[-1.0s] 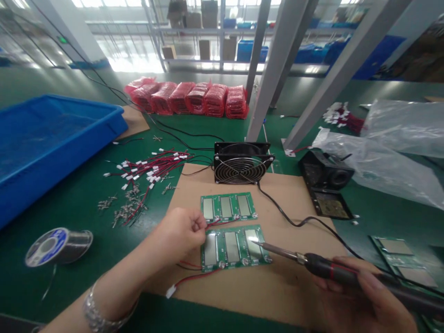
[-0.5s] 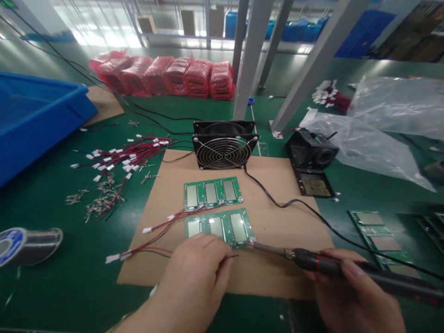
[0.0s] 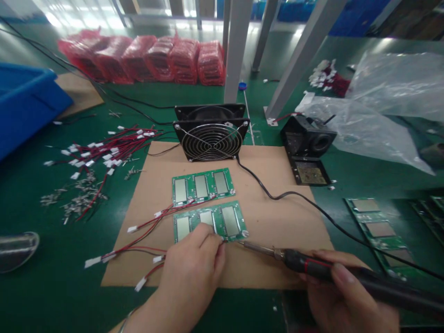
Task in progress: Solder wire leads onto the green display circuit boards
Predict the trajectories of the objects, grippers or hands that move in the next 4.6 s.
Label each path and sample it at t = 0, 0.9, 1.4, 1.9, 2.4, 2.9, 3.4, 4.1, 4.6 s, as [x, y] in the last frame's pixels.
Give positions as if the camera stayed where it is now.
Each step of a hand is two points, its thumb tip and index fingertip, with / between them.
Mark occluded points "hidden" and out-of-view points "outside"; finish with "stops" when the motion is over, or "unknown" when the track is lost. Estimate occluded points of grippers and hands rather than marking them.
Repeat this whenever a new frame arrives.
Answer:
black and red soldering iron: [323, 269] [306, 282] [303, 284] [315, 288] [326, 270] [320, 255] [308, 254] [305, 254] [319, 255]
right hand: [327, 259]/[316, 260] [310, 284]/[302, 270] [305, 283]/[297, 268] [325, 287]/[318, 273] [339, 260]/[328, 256] [322, 245]/[315, 247] [308, 243]/[303, 246] [304, 242]/[301, 244] [323, 244]/[314, 243]

